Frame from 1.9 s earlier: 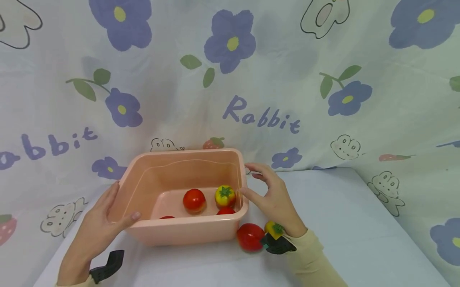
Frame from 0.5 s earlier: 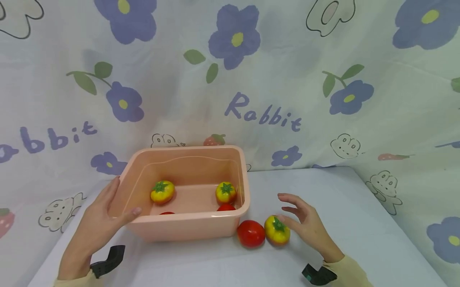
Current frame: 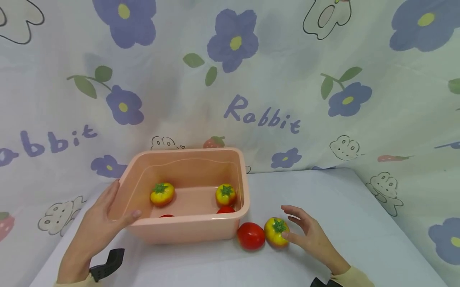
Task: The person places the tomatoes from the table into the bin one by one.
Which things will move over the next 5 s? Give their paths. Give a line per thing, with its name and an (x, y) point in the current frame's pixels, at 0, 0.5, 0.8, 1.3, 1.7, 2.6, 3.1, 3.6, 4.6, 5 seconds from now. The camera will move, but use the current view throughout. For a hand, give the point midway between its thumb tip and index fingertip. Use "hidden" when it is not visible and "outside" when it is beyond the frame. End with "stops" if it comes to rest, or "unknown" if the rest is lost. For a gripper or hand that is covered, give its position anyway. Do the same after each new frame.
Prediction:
yellow and red tomato with green stem: (277, 232) (277, 232) (277, 232) (277, 231) (277, 225) (279, 204) (277, 195) (275, 188) (248, 179) (236, 178)
right hand: (275, 221) (273, 231) (273, 234) (271, 233) (272, 226) (275, 205) (273, 195) (272, 187) (245, 179) (232, 179)

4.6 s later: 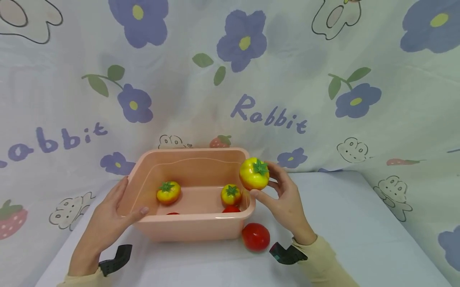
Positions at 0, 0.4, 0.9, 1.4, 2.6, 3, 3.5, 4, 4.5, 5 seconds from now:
yellow and red tomato with green stem: (254, 174) (243, 173) (227, 176) (219, 177) (201, 190) stops
right hand: (251, 176) (239, 176) (220, 180) (210, 180) (233, 175) (247, 180) (257, 194) (256, 209) (253, 220) (252, 224)

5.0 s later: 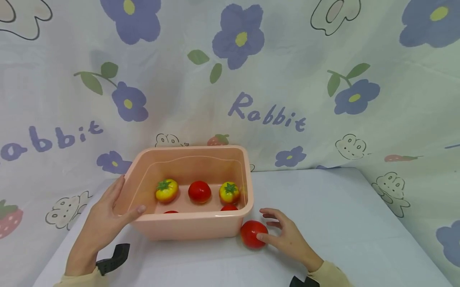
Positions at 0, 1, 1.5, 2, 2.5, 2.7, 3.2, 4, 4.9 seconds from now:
red tomato: (254, 234) (254, 237) (256, 234) (257, 230) (262, 225) (266, 220) (271, 212) (274, 203) (272, 190)
right hand: (251, 223) (246, 234) (248, 231) (250, 228) (255, 222) (259, 218) (266, 210) (270, 199) (269, 187)

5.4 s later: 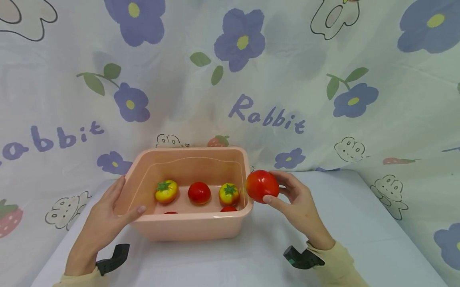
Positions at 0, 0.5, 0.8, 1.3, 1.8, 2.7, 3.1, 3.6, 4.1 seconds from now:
red tomato: (262, 187) (251, 185) (243, 185) (228, 185) (215, 186) (199, 184) (196, 182) (205, 209) (205, 209)
right hand: (259, 184) (246, 183) (237, 182) (221, 184) (206, 185) (189, 181) (185, 181) (189, 181) (202, 177)

